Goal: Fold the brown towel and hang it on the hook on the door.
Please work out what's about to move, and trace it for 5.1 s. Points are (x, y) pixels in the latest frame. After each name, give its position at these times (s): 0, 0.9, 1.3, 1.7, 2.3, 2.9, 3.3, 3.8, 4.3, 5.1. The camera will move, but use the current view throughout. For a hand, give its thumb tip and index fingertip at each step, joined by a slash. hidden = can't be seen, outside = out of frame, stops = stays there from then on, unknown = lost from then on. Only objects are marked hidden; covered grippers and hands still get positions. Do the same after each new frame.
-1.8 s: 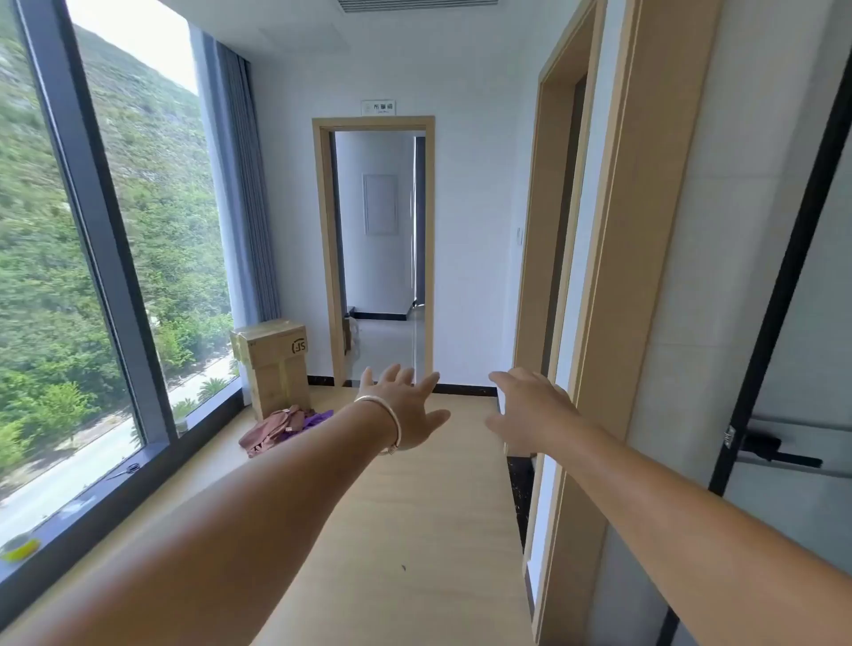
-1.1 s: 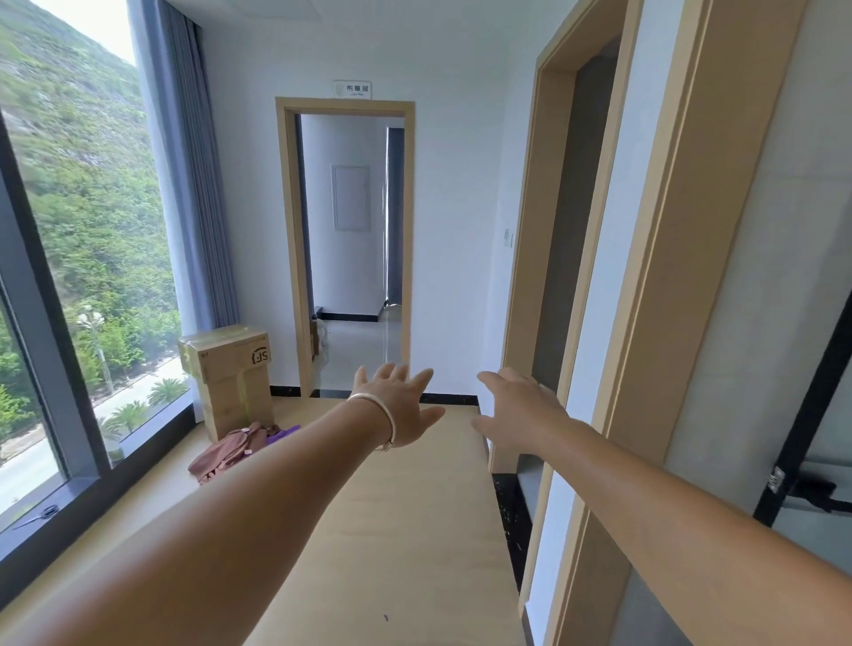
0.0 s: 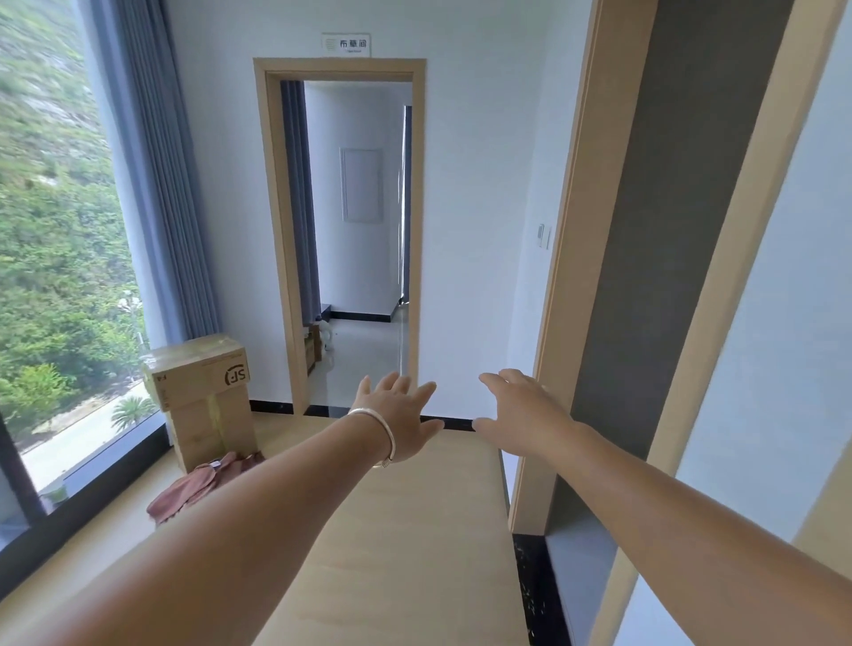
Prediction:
left hand: (440, 416)/(432, 378) (430, 309)/(427, 292) (444, 291)/(438, 279) (437, 276)/(429, 271) (383, 266)/(374, 265) (314, 282)/(297, 280) (270, 316)/(252, 318) (228, 384)/(213, 390) (221, 462)/(204, 466) (174, 518)/(166, 514)
right hand: (477, 417)/(482, 371) (450, 310)/(455, 290) (470, 289)/(473, 274) (459, 278)/(460, 265) (403, 265)/(400, 257) (329, 274)/(318, 266) (289, 304)/(275, 300) (250, 361)/(238, 362) (236, 439)/(225, 440) (209, 483)/(198, 486)

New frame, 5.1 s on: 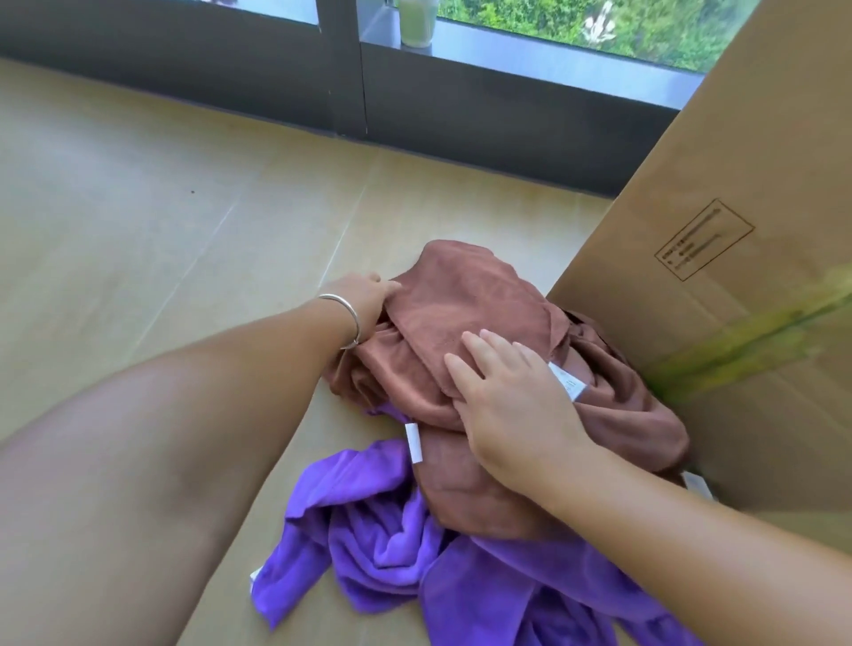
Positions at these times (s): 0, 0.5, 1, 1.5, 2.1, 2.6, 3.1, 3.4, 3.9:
brown towel: (466, 309) (470, 320) (264, 136) hidden hidden hidden hidden hidden outside
left hand: (376, 321)/(398, 293) (368, 284)/(389, 281) outside unknown
right hand: (461, 394)/(451, 354) (504, 417)/(506, 375) (532, 255)/(541, 252) unknown

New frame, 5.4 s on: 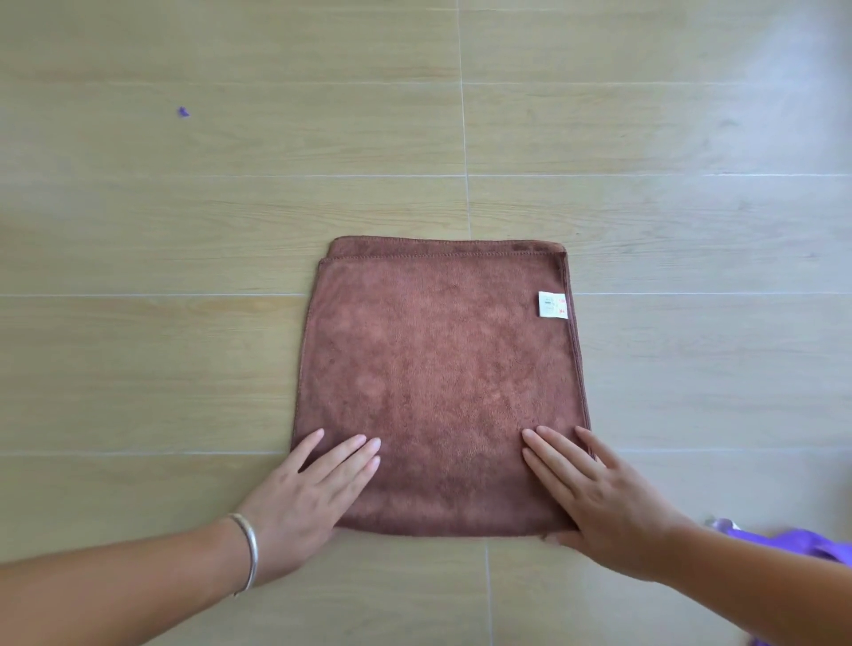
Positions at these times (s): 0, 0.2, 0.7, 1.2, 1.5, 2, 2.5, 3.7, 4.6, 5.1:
brown towel: (442, 386) (440, 378) (522, 243) hidden hidden hidden hidden hidden hidden hidden
left hand: (330, 523)/(351, 463) (309, 492)/(339, 461) (23, 131)/(140, 28) unknown
right hand: (550, 544)/(539, 452) (556, 510)/(548, 451) outside unknown

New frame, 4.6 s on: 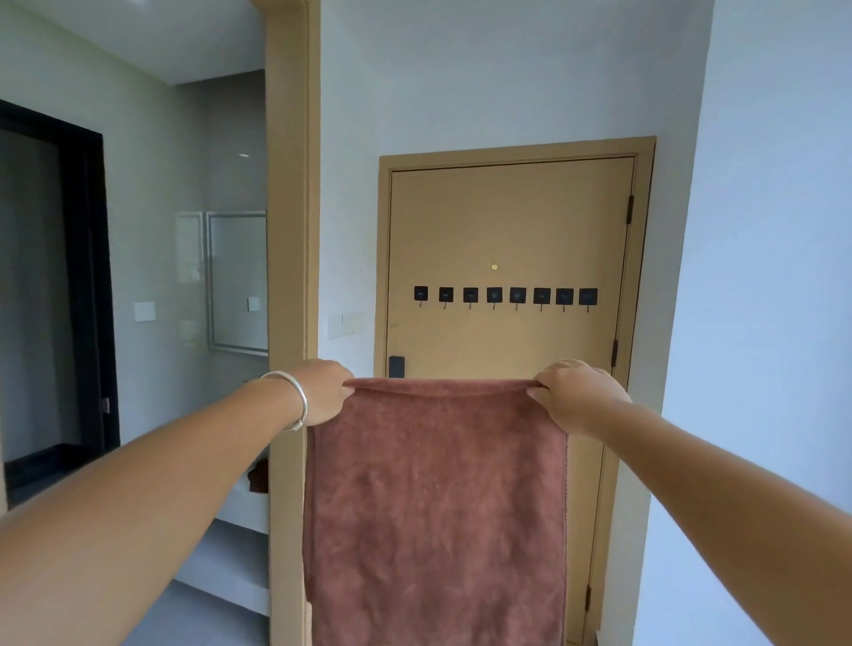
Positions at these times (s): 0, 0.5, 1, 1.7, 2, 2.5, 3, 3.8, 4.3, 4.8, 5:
brown towel: (438, 513) (395, 408) (401, 389) (413, 357) (406, 351) (399, 338) (405, 327) (411, 325) (415, 336) stops
left hand: (344, 380)/(335, 400) (345, 340)/(337, 354) (360, 337)/(353, 349) (379, 324)/(376, 334) (378, 318)/(376, 326) (377, 313)/(377, 318) (383, 304)/(390, 301) (400, 306)/(410, 301) (412, 328)/(413, 329) (439, 310)/(443, 309) (467, 318)/(472, 313)
right hand: (530, 382)/(531, 387) (472, 340)/(477, 350) (457, 337)/(461, 349) (454, 326)/(457, 334) (446, 318)/(450, 326) (436, 312)/(441, 319) (443, 306)/(435, 305) (432, 309)/(429, 303) (424, 330)/(422, 317) (461, 330)/(457, 326) (489, 337)/(490, 331)

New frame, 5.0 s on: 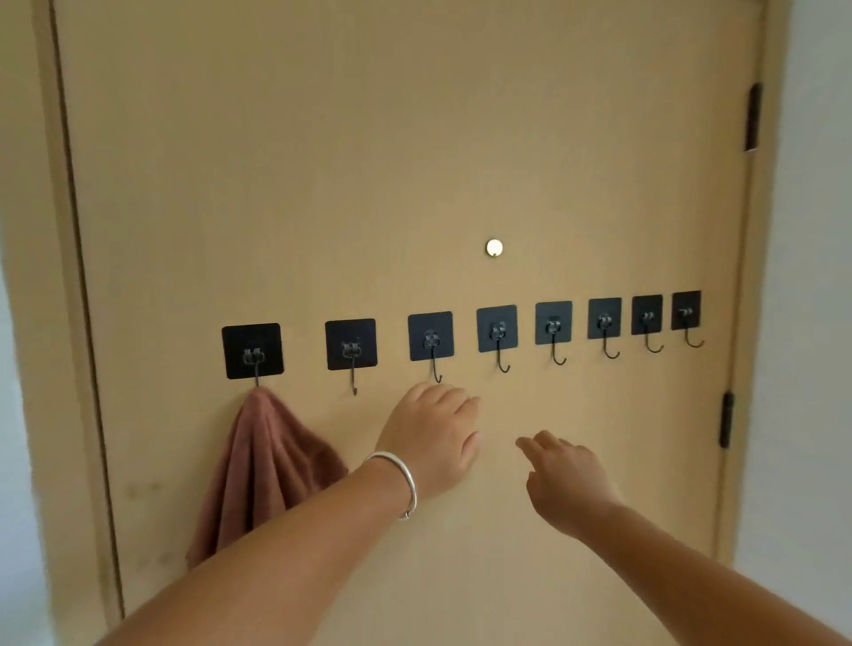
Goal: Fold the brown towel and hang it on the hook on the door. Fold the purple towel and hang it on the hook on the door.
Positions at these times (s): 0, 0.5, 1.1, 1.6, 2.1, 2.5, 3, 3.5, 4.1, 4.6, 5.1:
left hand: (476, 429)/(475, 400) (756, 485)/(753, 435) outside unknown
right hand: (533, 466)/(515, 439) outside unknown

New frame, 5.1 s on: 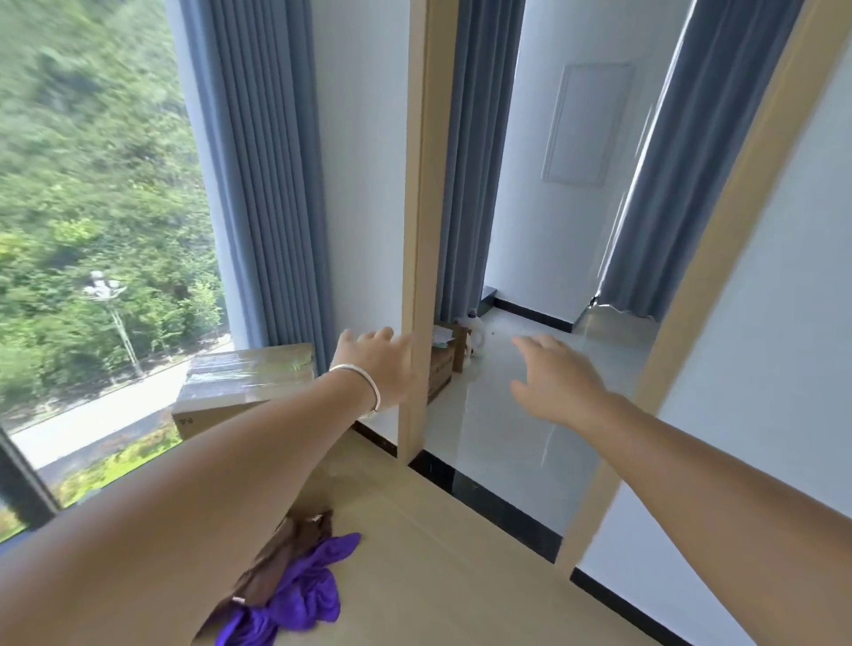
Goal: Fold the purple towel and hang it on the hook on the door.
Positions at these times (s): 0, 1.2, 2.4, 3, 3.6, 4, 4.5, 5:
purple towel: (246, 627) (246, 627) (246, 627) (220, 637) (140, 590) (56, 599) outside outside
left hand: (420, 366)/(411, 333) (181, 499)/(163, 501) outside outside (145, 601)/(118, 628) (21, 637)/(23, 637) outside outside
right hand: (517, 378)/(516, 335) (249, 445)/(237, 435) (221, 642)/outside (198, 621)/(196, 627) (113, 578)/(117, 584) (17, 561)/(36, 555) outside outside

